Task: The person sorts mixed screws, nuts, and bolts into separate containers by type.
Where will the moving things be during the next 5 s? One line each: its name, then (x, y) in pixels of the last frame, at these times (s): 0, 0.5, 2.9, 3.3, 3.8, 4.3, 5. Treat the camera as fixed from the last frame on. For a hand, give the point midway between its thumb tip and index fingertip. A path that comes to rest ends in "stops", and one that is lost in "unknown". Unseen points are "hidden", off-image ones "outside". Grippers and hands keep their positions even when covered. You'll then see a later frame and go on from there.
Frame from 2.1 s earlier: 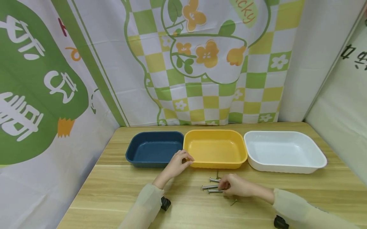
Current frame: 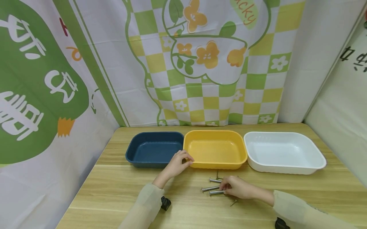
long silver bolt: (218, 193) (219, 189) (223, 159) (222, 155) stops
right hand: (224, 190) (225, 187) (228, 157) (228, 154) (229, 151) stops

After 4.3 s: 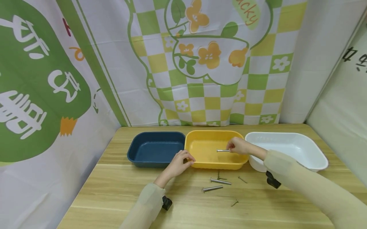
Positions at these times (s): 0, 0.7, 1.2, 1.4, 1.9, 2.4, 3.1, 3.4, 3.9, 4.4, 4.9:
right hand: (229, 150) (229, 151) (229, 151) (229, 152) (229, 151) (228, 150) (228, 148) (226, 150) (225, 156) (225, 169) (226, 178)

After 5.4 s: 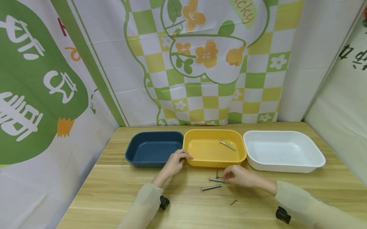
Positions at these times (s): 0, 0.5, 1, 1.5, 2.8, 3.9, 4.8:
long silver bolt: (218, 180) (218, 180) (218, 180) (218, 180) (220, 177) (221, 167) (223, 155)
right hand: (225, 179) (226, 180) (227, 181) (226, 181) (227, 176) (228, 166) (230, 155)

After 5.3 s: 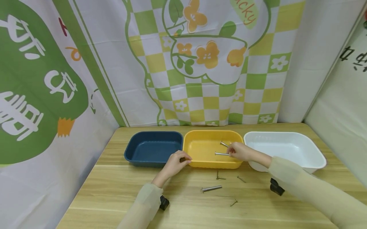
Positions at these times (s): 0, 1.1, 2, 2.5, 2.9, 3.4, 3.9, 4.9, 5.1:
right hand: (230, 154) (230, 153) (226, 151) (223, 153) (222, 160) (220, 170) (219, 180) (219, 187) (219, 186)

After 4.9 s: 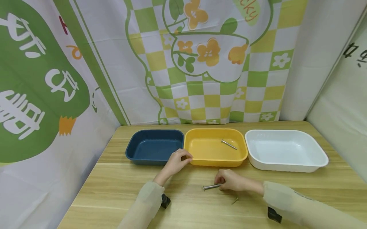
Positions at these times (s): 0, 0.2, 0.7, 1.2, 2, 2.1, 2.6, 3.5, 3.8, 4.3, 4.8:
long silver bolt: (213, 186) (213, 186) (213, 186) (213, 187) (214, 183) (214, 182) (216, 180) (221, 171) (221, 167) (222, 162) (223, 157)
right hand: (220, 185) (220, 185) (220, 185) (220, 185) (220, 181) (221, 181) (223, 179) (229, 171) (229, 167) (230, 162) (231, 157)

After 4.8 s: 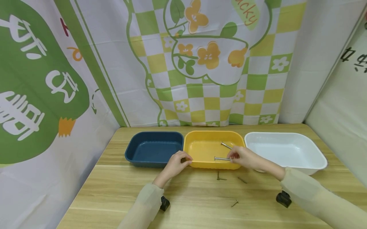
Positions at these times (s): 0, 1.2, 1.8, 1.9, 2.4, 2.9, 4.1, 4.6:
right hand: (231, 159) (231, 156) (231, 155) (231, 155) (231, 155) (230, 156) (232, 149) (241, 149)

